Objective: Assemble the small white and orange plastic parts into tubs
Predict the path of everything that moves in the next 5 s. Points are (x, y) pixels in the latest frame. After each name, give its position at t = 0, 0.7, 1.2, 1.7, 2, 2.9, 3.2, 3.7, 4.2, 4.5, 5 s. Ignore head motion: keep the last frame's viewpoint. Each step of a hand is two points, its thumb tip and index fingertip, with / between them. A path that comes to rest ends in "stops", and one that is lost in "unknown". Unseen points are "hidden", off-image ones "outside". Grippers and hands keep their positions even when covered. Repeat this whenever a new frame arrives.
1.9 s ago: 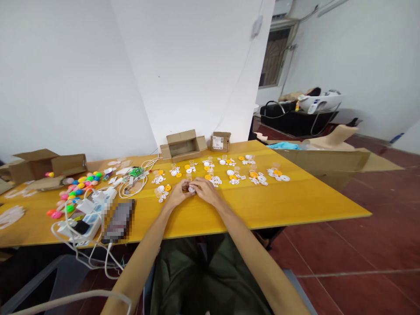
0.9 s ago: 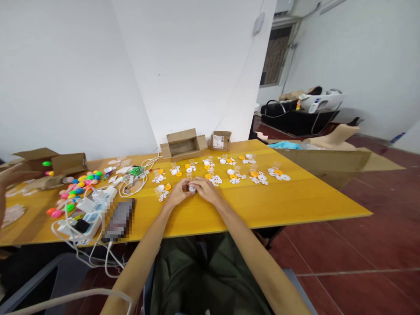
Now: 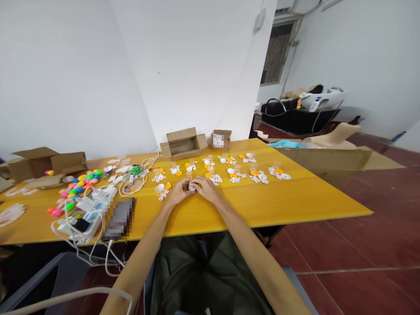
clear plastic tub: hidden hidden hidden hidden hidden hidden (198, 173) (199, 174) (199, 175) (192, 184) (192, 185)
right hand: (189, 184)/(186, 188) (189, 185)/(188, 188) (189, 185)/(188, 188) (189, 185)/(189, 186) (189, 185)/(187, 185) (189, 184)/(191, 187) (194, 178)/(193, 184) (193, 181)/(183, 178) (196, 177)/(191, 173) (191, 186)/(186, 184) (191, 186)/(187, 185)

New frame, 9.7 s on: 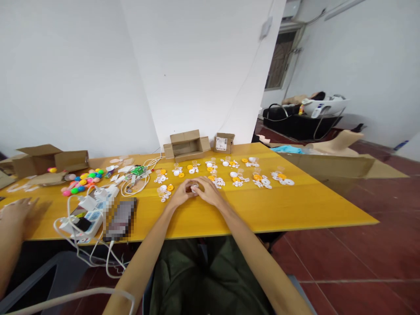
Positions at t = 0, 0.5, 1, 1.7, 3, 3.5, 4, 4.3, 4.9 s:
white round assembly with teal base: (194, 188) (194, 188) (195, 188) (194, 188) (193, 186) (191, 185) (193, 187) (200, 191) (272, 185)
clear plastic tub: (194, 186) (194, 187) (195, 187) (194, 187) (191, 186) (189, 185) (192, 189) (199, 193) (270, 188)
left hand: (199, 194)/(197, 184) (200, 195)/(197, 186) (200, 194)/(197, 184) (200, 195)/(197, 183) (197, 192)/(194, 185) (196, 189)/(194, 182) (197, 192)/(197, 182) (198, 193)/(198, 183) (192, 182)/(189, 180)
right hand: (192, 187)/(188, 184) (192, 187)/(187, 184) (192, 186)/(189, 184) (192, 186)/(189, 184) (195, 182)/(199, 192) (193, 190)/(192, 187) (194, 192)/(193, 192) (202, 197)/(198, 190) (265, 186)/(268, 179)

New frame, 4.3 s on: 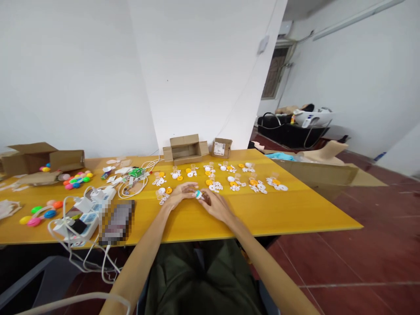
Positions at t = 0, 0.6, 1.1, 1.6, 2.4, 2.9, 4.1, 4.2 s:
white round assembly with teal base: (198, 194) (267, 190) (289, 196) stops
clear plastic tub: (197, 196) (266, 193) (287, 199) stops
bunch of small white plastic discs: (216, 186) (216, 186) (216, 186) (216, 186) (212, 188) hidden (200, 193) (200, 193)
orange round plastic part: (209, 182) (209, 182) (209, 182) (209, 182) (208, 183) hidden (193, 190) (193, 189)
clear plastic tub: (211, 176) (211, 176) (211, 176) (211, 176) (212, 178) (205, 182) stops
left hand: (196, 197)/(196, 186) (190, 186)/(188, 183) (190, 185)/(187, 183) (189, 184)/(187, 182) (189, 183)/(188, 183) (189, 183)/(187, 182) (195, 193)/(196, 192) (194, 194)/(196, 191)
right hand: (199, 200)/(196, 194) (261, 191)/(263, 184) (279, 194)/(283, 190) (221, 178)/(223, 171) (207, 179)/(209, 175) (198, 183)/(200, 179) (201, 180)/(200, 177) (202, 181)/(200, 178)

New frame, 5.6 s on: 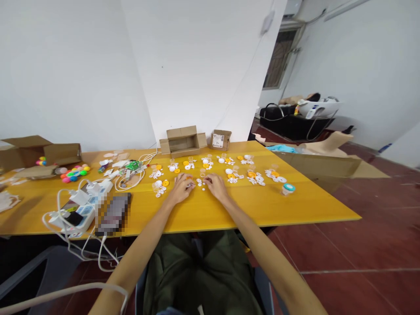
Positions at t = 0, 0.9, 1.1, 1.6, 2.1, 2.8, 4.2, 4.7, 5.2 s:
left hand: (193, 186)/(195, 188) (198, 190)/(202, 183) (198, 189)/(202, 181) (198, 189)/(200, 182) (198, 189)/(201, 182) (197, 190)/(201, 184) (190, 187)/(193, 181) (189, 189)/(195, 185) (189, 188)/(187, 183)
right hand: (204, 180)/(201, 182) (204, 181)/(201, 181) (204, 183)/(201, 184) (206, 182)/(203, 185) (206, 185)/(205, 187) (211, 182)/(207, 184) (198, 190)/(194, 190) (199, 190)/(193, 190) (211, 182)/(207, 183)

